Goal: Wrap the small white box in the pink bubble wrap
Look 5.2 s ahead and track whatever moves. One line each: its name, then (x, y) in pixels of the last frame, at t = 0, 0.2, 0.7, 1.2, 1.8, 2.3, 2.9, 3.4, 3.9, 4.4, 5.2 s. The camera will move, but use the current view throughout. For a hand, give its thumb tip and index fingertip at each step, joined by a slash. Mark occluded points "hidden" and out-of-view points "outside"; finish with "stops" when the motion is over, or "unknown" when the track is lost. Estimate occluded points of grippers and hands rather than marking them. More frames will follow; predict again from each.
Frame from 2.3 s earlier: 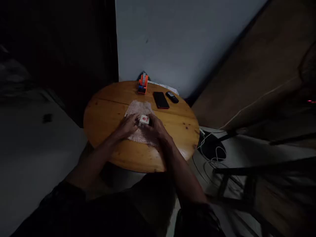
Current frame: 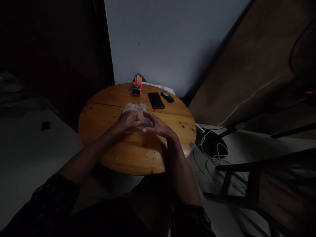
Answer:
pink bubble wrap sheet: (137, 117) (138, 117) (138, 119) (138, 120) (139, 119) (138, 120) (136, 118) (134, 118) (141, 118) (144, 120) (137, 118)
left hand: (139, 121)/(138, 121) (140, 121)/(137, 121) (141, 123)/(137, 123) (140, 121)/(140, 122) (138, 121)/(138, 122) (139, 121)/(138, 122) (127, 122)/(129, 117) (127, 123)/(124, 122) (135, 122)/(136, 121) (139, 124)/(140, 124) (140, 126)/(143, 125)
right hand: (142, 129)/(141, 114) (146, 120)/(146, 121) (147, 123)/(148, 123) (148, 121)/(148, 118) (143, 121)/(144, 117) (146, 120)/(143, 117) (137, 127)/(135, 124) (137, 127)/(135, 124) (137, 127)/(136, 120) (151, 119)/(155, 115) (144, 121)/(149, 112)

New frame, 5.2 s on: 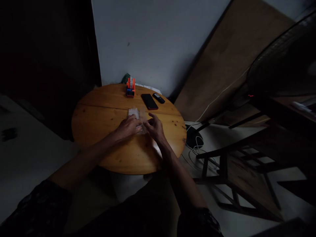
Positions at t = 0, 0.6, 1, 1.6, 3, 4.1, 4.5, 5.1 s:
pink bubble wrap sheet: (136, 120) (137, 121) (136, 118) (138, 121) (139, 120) (138, 126) stops
left hand: (140, 127)/(142, 126) (138, 128)/(141, 117) (135, 127)/(139, 117) (138, 128)/(136, 126) (137, 127)/(135, 120) (137, 129)/(139, 122) (136, 126)/(136, 115) (136, 124)/(136, 120)
right hand: (144, 122)/(147, 113) (142, 123)/(138, 118) (139, 128)/(136, 115) (146, 120)/(144, 111) (140, 115)/(144, 117) (139, 122)/(141, 126) (138, 115)/(140, 117) (139, 119)/(136, 121)

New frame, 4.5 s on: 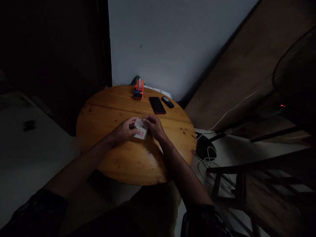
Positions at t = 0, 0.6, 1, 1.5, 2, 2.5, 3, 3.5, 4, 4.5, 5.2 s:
left hand: (139, 131)/(140, 119) (139, 129)/(140, 123) (136, 125)/(137, 124) (136, 123)/(138, 121) (138, 125)/(137, 116) (138, 125)/(135, 115) (137, 125)/(135, 115) (137, 126)/(135, 117) (137, 126)/(135, 117) (134, 125)/(134, 117) (136, 128)/(135, 116)
right hand: (142, 119)/(145, 121) (143, 124)/(140, 125) (141, 126)/(136, 128) (141, 130)/(137, 128) (141, 130)/(138, 129) (144, 124)/(142, 124) (141, 128)/(137, 125) (143, 126)/(139, 127) (144, 125)/(140, 126) (140, 130)/(139, 125) (145, 122)/(143, 124)

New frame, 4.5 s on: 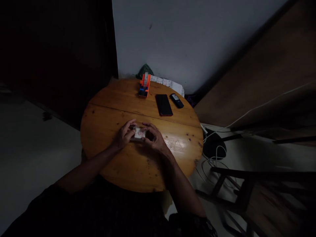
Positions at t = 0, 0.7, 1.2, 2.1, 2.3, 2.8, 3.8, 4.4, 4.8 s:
small white box: (140, 134) (141, 135) (141, 136) (141, 135) (139, 140) (140, 140) (135, 141) (137, 138) (137, 138)
left hand: (135, 130)/(136, 120) (137, 134)/(137, 120) (136, 136)/(136, 120) (139, 134)/(137, 130) (135, 130)/(134, 133) (138, 129)/(139, 133) (132, 124)/(132, 117) (122, 124)/(121, 117) (138, 134)/(139, 127)
right hand: (140, 138)/(140, 131) (145, 130)/(144, 131) (146, 116)/(145, 118) (149, 116)/(148, 117) (151, 114)/(149, 116) (152, 112)/(150, 114) (155, 122)/(155, 127) (161, 125)/(159, 126) (150, 123)/(148, 124)

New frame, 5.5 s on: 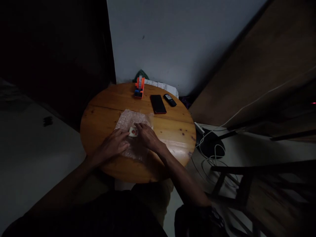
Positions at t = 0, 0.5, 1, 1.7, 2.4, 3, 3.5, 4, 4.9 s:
small white box: (133, 132) (167, 130) (167, 130) (167, 130) (139, 131) stops
pink bubble wrap sheet: (133, 134) (134, 135) (134, 135) (134, 135) (134, 135) (133, 136) (136, 127) (139, 126) (131, 125)
left hand: (128, 145)/(131, 137) (134, 150)/(133, 136) (136, 148)/(134, 133) (137, 158)/(139, 145) (129, 154)/(134, 146) (130, 152)/(132, 152) (136, 129)/(136, 127) (136, 129)/(137, 130) (121, 130)/(116, 124)
right hand: (137, 136)/(133, 127) (170, 133)/(172, 123) (142, 147)/(140, 140) (166, 131)/(170, 124) (142, 138)/(142, 124) (141, 139)/(142, 126) (145, 135)/(146, 136) (147, 130)/(152, 135) (137, 136)/(134, 131)

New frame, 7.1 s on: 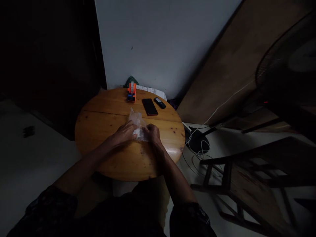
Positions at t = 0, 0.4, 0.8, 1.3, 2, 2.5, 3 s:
left hand: (136, 135)/(137, 133) (136, 135)/(139, 131) (135, 135)/(141, 125) (136, 133)/(136, 122) (133, 134)/(136, 124) (133, 134)/(136, 123) (134, 134)/(139, 130)
right hand: (144, 128)/(145, 129) (144, 125)/(145, 125) (141, 124)/(143, 122) (138, 132)/(138, 120) (139, 137)/(134, 135) (141, 127)/(137, 127) (140, 123)/(139, 125)

